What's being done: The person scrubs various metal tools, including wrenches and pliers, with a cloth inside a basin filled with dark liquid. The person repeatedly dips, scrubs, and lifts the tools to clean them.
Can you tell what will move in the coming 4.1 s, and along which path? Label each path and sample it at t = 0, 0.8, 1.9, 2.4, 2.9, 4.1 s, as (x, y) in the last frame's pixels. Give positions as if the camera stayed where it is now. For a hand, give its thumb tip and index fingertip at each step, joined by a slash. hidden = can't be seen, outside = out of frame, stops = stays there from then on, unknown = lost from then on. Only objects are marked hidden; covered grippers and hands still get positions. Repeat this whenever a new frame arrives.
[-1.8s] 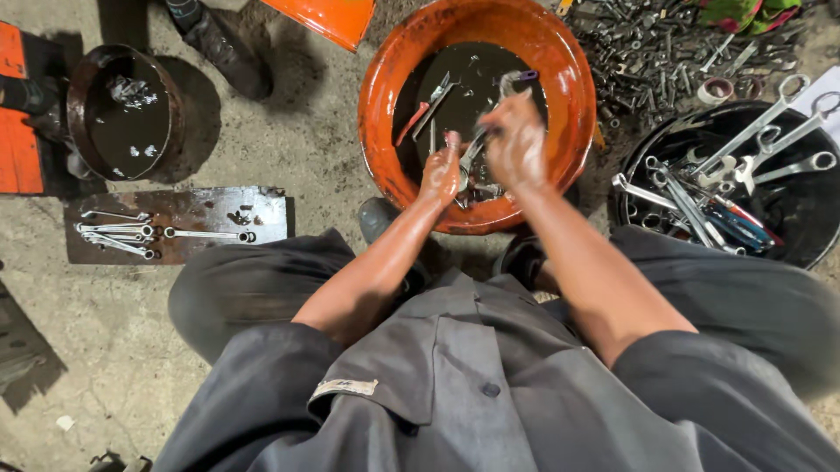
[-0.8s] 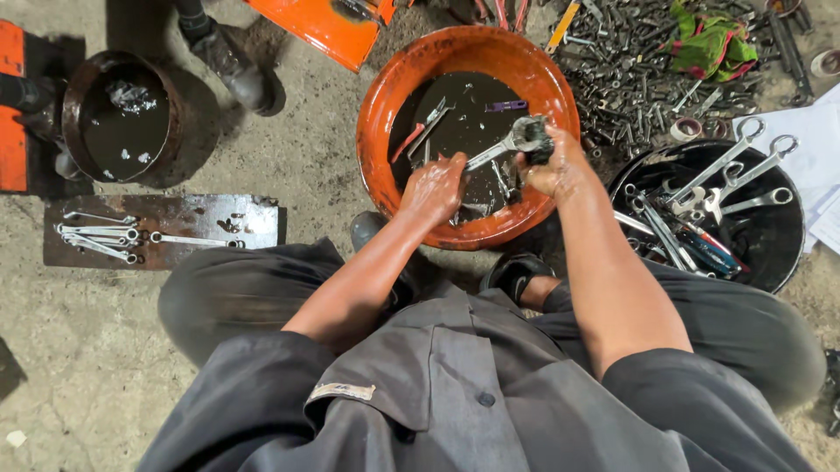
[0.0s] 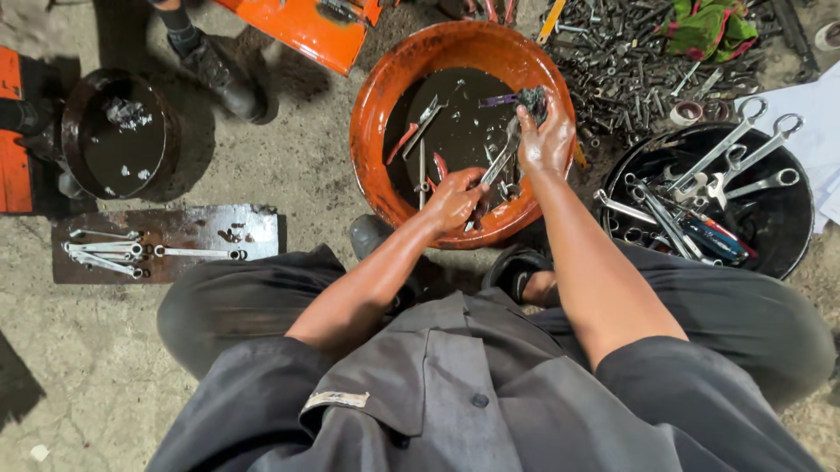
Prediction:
dark wet cloth: (532, 102) (450, 184) (423, 172) (487, 165) hidden (515, 159)
silver open-end wrench: (501, 157) (466, 135) (417, 139) (444, 104) (506, 158) (499, 158)
left hand: (486, 187)/(493, 183) (427, 138)/(464, 151) (437, 147)/(438, 140) (474, 138)/(464, 128) (487, 138)/(487, 127) (481, 153)/(486, 133)
right hand: (522, 106)/(541, 89) (453, 179)/(450, 167) (448, 189)/(443, 171) (480, 172)/(484, 169) (524, 138)/(531, 141) (522, 138)/(513, 137)

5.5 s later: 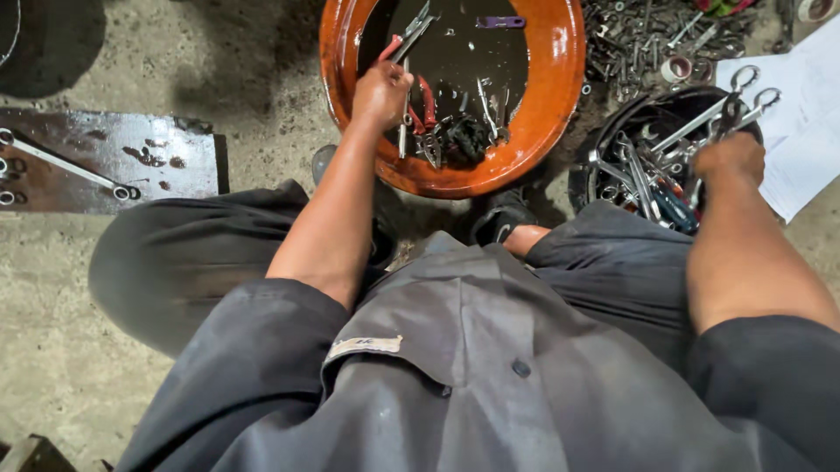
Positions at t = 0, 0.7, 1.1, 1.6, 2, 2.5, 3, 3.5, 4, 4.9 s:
dark wet cloth: (465, 139) (465, 139) (465, 139) (465, 139) (405, 159) (440, 126) (340, 177) (406, 166) (520, 114) (488, 130)
silver open-end wrench: hidden (480, 110) (442, 103) (396, 78) (384, 89) (408, 77) (462, 78) (465, 87) (461, 146) (382, 64)
left hand: (409, 77)/(399, 74) (423, 127)/(414, 120) (429, 122)/(425, 129) (410, 115)/(412, 109) (395, 123)/(395, 111) (376, 81)/(417, 96) (398, 76)/(440, 102) (410, 92)/(430, 108) (454, 168)/(453, 155) (367, 38)/(404, 48)
right hand: (700, 148)/(728, 146) (479, 130)/(488, 126) (460, 142)/(461, 142) (441, 133)/(436, 131) (444, 152)/(443, 135) (502, 97)/(489, 94) (428, 144)/(425, 120) (444, 137)/(440, 122) (514, 86)/(515, 80) (407, 130)/(403, 109)

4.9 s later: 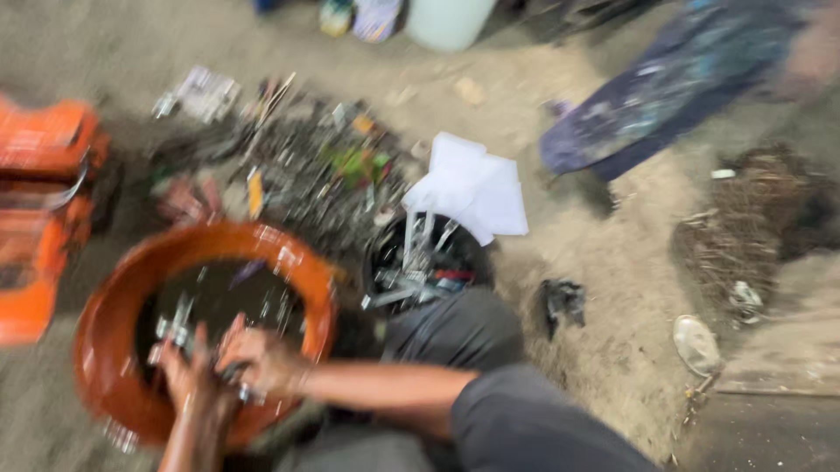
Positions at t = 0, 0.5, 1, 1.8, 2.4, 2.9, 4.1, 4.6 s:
dark wet cloth: (276, 330) (238, 356) (301, 346) (252, 367) (276, 309) (250, 349) (263, 340) (263, 340)
silver open-end wrench: (197, 349) (239, 334) (214, 341) (191, 353) (248, 325) (220, 338) (447, 218) hidden
left hand: (171, 344)/(211, 326) (198, 347)/(251, 312) (182, 334)/(204, 306) (200, 349)/(206, 340) (251, 347)/(260, 346) (229, 358)/(229, 342) (220, 358)/(224, 364) (243, 375)/(239, 380)
right hand: (243, 377)/(229, 366) (248, 354)/(235, 345) (307, 345)/(292, 339) (261, 379)/(246, 371) (269, 321)/(263, 302) (246, 320)/(243, 308) (429, 218)/(440, 215) (299, 294)/(284, 288)

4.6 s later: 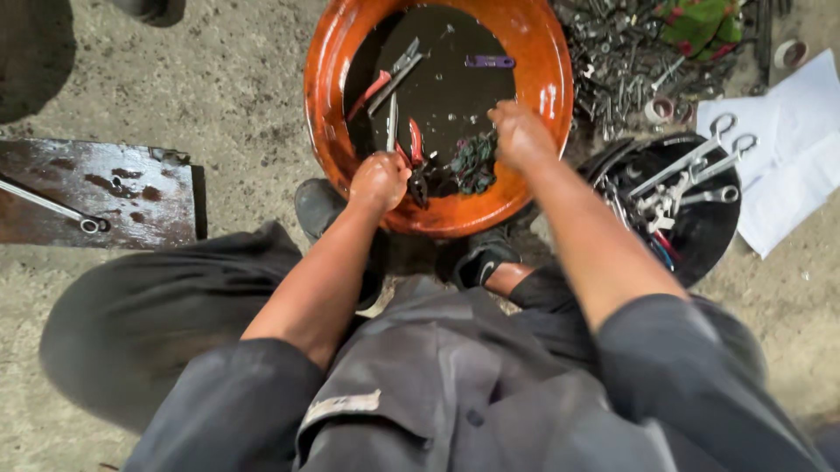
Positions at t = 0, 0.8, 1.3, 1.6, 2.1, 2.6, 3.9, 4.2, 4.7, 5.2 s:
dark wet cloth: (474, 163) (474, 163) (452, 190) (490, 197) (509, 210) (537, 228) hidden (482, 183) (486, 186) (473, 188)
dark steel open-end wrench: hidden (467, 151) (428, 127) (439, 112) (464, 99) (457, 127) hidden (430, 162) (444, 166) (435, 148)
left hand: (411, 170)/(404, 171) (447, 176)/(442, 167) (436, 165)/(434, 160) (444, 160)/(449, 130) (461, 174)/(473, 107) (441, 207)/(462, 137) (443, 160)/(452, 146) (422, 152)/(435, 161) (426, 162)/(429, 155) (416, 166)/(405, 168)
right hand: (507, 131)/(496, 111) (493, 143)/(490, 126) (463, 201)/(462, 182) (496, 186)/(493, 180) (521, 187)/(511, 172) (544, 176)/(533, 158) (469, 179)/(464, 159) (462, 166)/(465, 152) (480, 171)/(470, 164) (469, 180)/(458, 170)

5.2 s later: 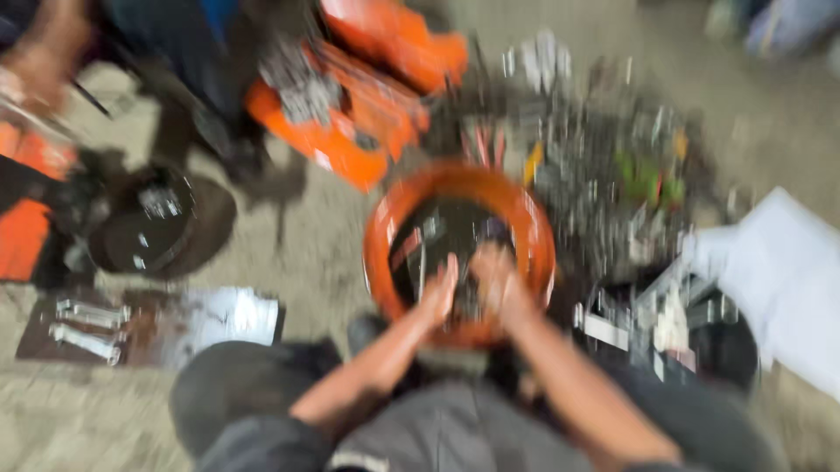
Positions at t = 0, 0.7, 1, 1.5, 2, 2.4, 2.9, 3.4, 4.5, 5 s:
dark wet cloth: (487, 240) (479, 243) (493, 245) (463, 258) (469, 271) (506, 230) (529, 218) (519, 209) (494, 256) (457, 275)
dark steel open-end wrench: (467, 238) (459, 222) (470, 232) (483, 224) (484, 241) (486, 254) (498, 250) (486, 233) (487, 250) (450, 238)
left hand: (452, 248)/(445, 257) (445, 241)/(449, 246) (461, 263)/(462, 247) (461, 269)/(474, 243) (462, 281)/(472, 257) (466, 291)/(482, 258) (470, 291)/(488, 258) (466, 260)/(470, 257) (489, 251)/(495, 246) (460, 231)/(469, 236)
right hand: (488, 246)/(479, 238) (482, 242)/(483, 232) (492, 236)/(492, 228) (469, 257)/(463, 249) (473, 270)/(470, 262) (502, 234)/(499, 225) (523, 219)/(524, 206) (529, 201)/(533, 192) (512, 230)/(501, 222) (473, 282)/(459, 253)

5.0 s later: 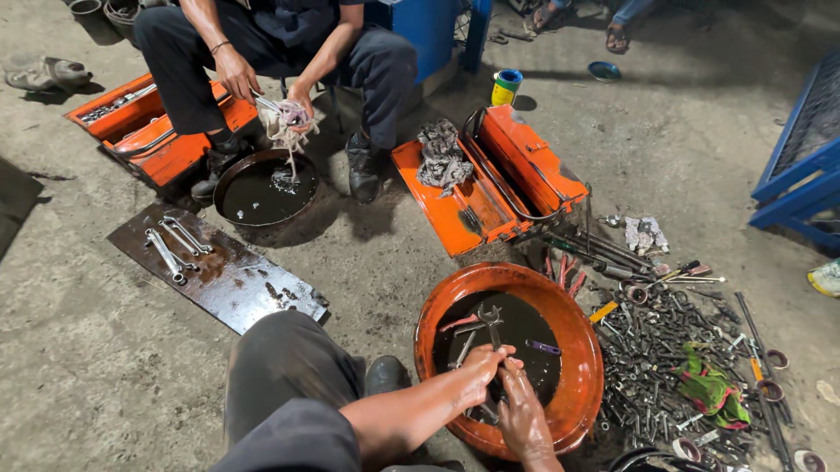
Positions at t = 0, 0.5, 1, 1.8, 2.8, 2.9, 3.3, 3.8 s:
dark wet cloth: (499, 383) (555, 390) (508, 375) (527, 398) stops
dark steel open-end wrench: (496, 346) (513, 358) (516, 354) (522, 347) (513, 321) (510, 327) (517, 334) (526, 332)
left hand: (508, 345)/(513, 353) (505, 370)/(509, 373) (504, 361)/(513, 365) (527, 329)/(530, 322) (504, 348)/(496, 347) (500, 350)/(495, 349) (498, 345)/(496, 343) (481, 307)/(488, 323)
right hand: (507, 397)/(507, 364) (571, 371)/(563, 366) (516, 338)/(511, 338) (538, 367)/(539, 356) (512, 361)/(522, 349) (506, 345)/(522, 334) (529, 333)/(529, 327) (551, 334)/(543, 330)

